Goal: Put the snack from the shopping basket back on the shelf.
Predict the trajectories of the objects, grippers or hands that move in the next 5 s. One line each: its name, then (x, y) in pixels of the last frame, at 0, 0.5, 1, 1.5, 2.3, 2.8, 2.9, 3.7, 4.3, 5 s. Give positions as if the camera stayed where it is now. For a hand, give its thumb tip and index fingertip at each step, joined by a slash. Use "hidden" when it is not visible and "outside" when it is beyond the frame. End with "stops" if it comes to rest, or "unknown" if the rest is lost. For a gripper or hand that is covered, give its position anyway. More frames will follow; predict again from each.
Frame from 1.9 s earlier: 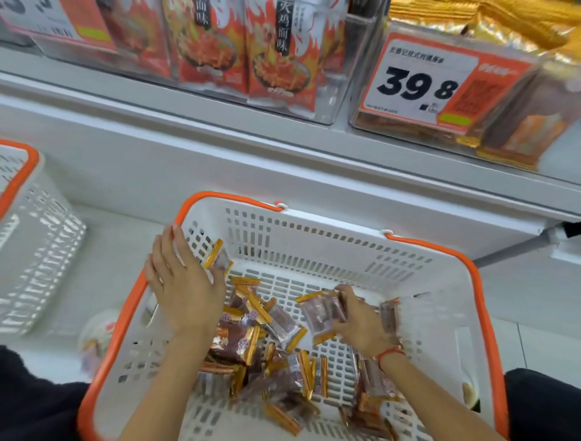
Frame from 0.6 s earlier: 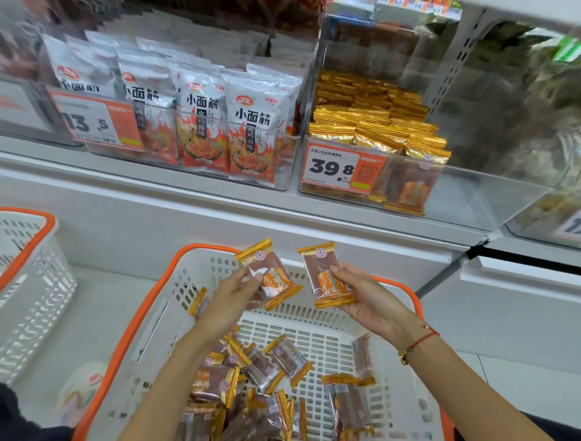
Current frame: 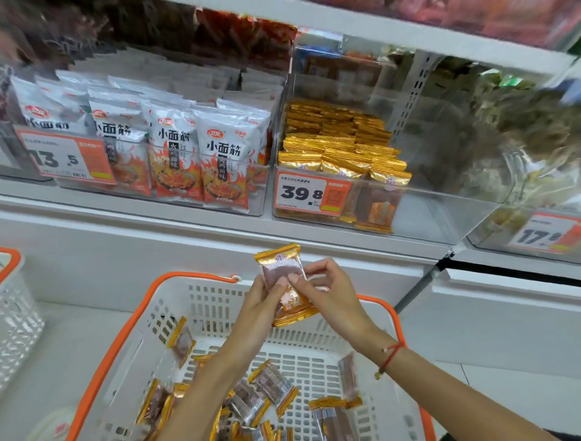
gold-edged brown snack packet: (286, 284) (465, 127) (388, 177) (382, 196) (381, 195) (376, 198) (374, 199) (383, 201) stops
stack of gold-edged brown snack packets: hidden hidden hidden hidden hidden hidden hidden hidden (205, 391) (267, 339)
left hand: (287, 278)/(296, 272) (383, 179)/(365, 122) (367, 193)/(346, 157) (364, 195)/(346, 157) (372, 199)/(349, 156) (367, 207)/(348, 157) (366, 208)/(351, 153) (162, 351)/(140, 310) (164, 351)/(137, 314) (268, 344)/(263, 340)
right hand: (290, 275)/(299, 269) (462, 133)/(474, 112) (396, 174)/(397, 136) (390, 168)/(376, 161) (381, 179)/(380, 149) (378, 175)/(379, 142) (379, 173)/(377, 148) (263, 347)/(255, 343) (194, 414)/(206, 395) (303, 330)/(296, 338)

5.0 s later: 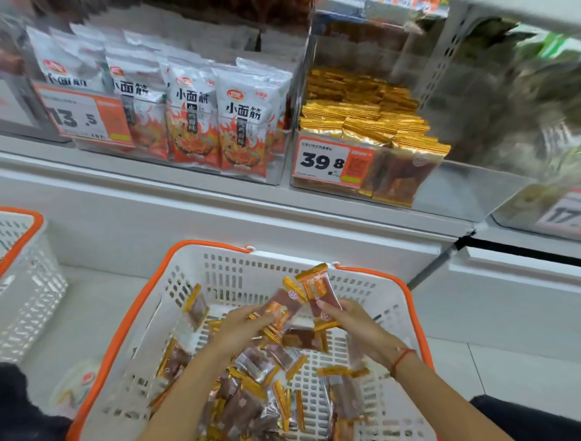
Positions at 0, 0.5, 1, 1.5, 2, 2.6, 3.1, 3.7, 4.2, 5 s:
stack of gold-edged brown snack packets: (280, 309) (269, 298) (290, 314) (218, 311) (261, 302) (320, 238) (455, 147) (543, 91) (426, 117) (416, 116)
gold-edged brown snack packet: (320, 296) (302, 302) (292, 311) hidden hidden hidden hidden hidden hidden hidden
gold-edged brown snack packet: (285, 356) (285, 356) (285, 356) (278, 348) (286, 294) (324, 236) hidden hidden hidden hidden
left hand: (281, 314)/(276, 310) (269, 303)/(252, 287) (284, 302)/(286, 298) (214, 316)/(220, 312) (255, 297)/(245, 295) (325, 224)/(326, 232) (472, 134)/(470, 113) (405, 109)/(388, 106) (402, 110)/(390, 106) (402, 116)/(388, 114)
right hand: (315, 302)/(308, 310) (305, 303)/(296, 292) (282, 299)/(286, 278) (276, 364)/(283, 333) (293, 295)/(285, 301) (327, 232)/(321, 216) (450, 152)/(450, 115) (504, 124)/(559, 53) (418, 126)/(428, 112) (413, 113)/(414, 117)

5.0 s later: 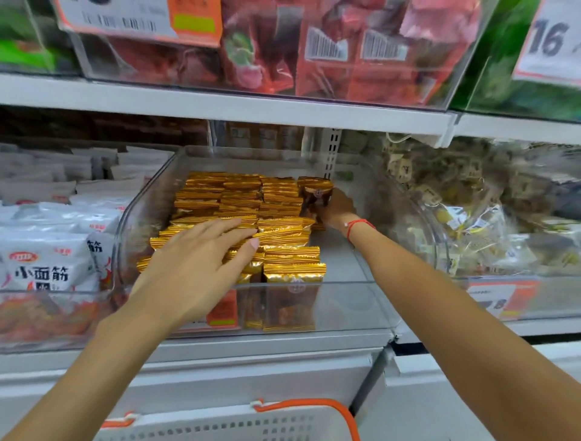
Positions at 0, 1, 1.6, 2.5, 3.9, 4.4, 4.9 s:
left hand: (258, 239)/(262, 223) (256, 236)/(262, 219) (257, 232)/(259, 216) outside outside outside outside
right hand: (310, 199)/(314, 201) (307, 195)/(320, 206) (325, 210)/(322, 196) outside outside outside outside

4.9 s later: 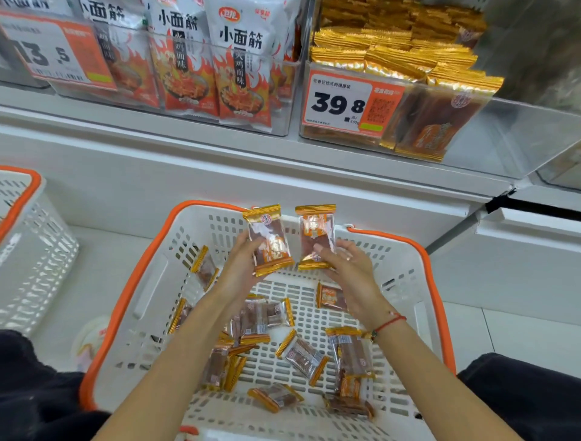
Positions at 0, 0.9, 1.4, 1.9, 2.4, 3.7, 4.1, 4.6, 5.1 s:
stack of gold-edged brown snack packets: (268, 240) (220, 263) (263, 247) (359, 188) outside (460, 58) (465, 47) (463, 56) (462, 60)
gold-edged brown snack packet: (316, 236) (221, 264) hidden hidden hidden hidden hidden hidden hidden
gold-edged brown snack packet: hidden (255, 314) (294, 246) (362, 189) hidden hidden hidden hidden hidden
left hand: (262, 236)/(262, 224) (214, 257)/(226, 254) (267, 233)/(249, 232) (364, 163)/(364, 139) (545, 1)/outside (442, 72)/(423, 56) stops
right hand: (313, 250)/(324, 242) (243, 330)/(256, 316) (295, 246)/(289, 243) (351, 185)/(344, 162) (564, 51)/outside (445, 67)/(453, 73) (454, 56)/(479, 25) (461, 57)/(465, 41) (465, 56)/(475, 37)

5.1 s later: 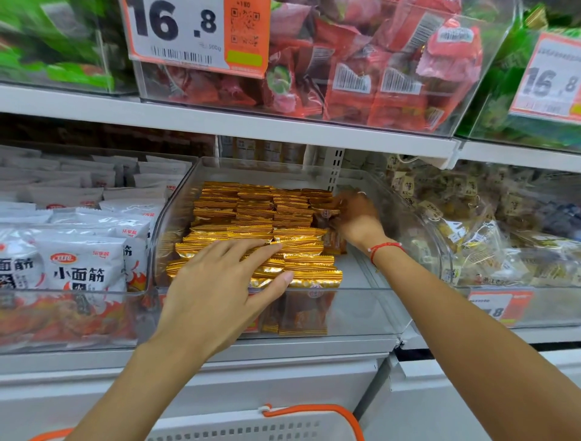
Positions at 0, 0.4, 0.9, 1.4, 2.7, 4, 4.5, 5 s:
left hand: (290, 272)/(279, 247) (288, 272)/(279, 247) (289, 271)/(278, 248) (295, 272)/(275, 229) outside outside outside outside
right hand: (328, 220)/(330, 206) (329, 228)/(349, 200) (321, 227)/(334, 208) (352, 237)/(343, 215) outside outside outside outside

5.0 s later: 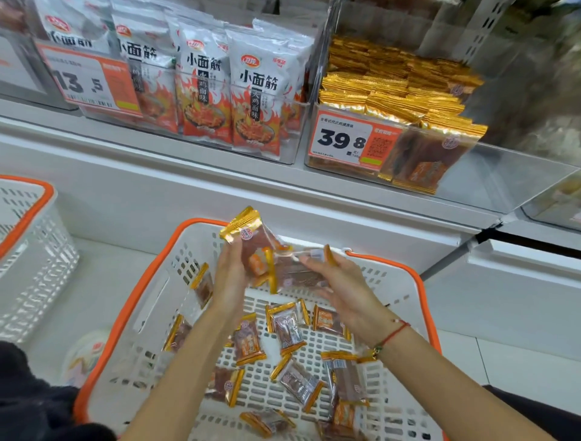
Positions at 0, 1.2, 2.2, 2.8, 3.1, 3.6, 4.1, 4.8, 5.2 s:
stack of gold-edged brown snack packets: (254, 244) (380, 181) (487, 101) (455, 107) (460, 101) (481, 92) hidden hidden hidden
gold-edged brown snack packet: (300, 269) (380, 184) hidden hidden hidden hidden hidden hidden hidden
gold-edged brown snack packet: hidden hidden hidden hidden hidden (309, 316) (285, 316) (274, 298) (243, 306)
left hand: (237, 233)/(254, 235) (403, 219)/(382, 153) (461, 120)/(441, 103) (462, 123)/(443, 101) (460, 124)/(443, 98) (251, 181)/(253, 163) (188, 286)/(178, 263) (264, 309)/(242, 273) (251, 310)/(250, 299)
right hand: (300, 258)/(300, 254) (386, 191)/(380, 162) (480, 113)/(498, 70) (443, 129)/(457, 87) (449, 118)/(465, 80) (365, 244)/(353, 237) (282, 338)/(273, 304) (287, 289)/(289, 292) (291, 391)/(297, 363)

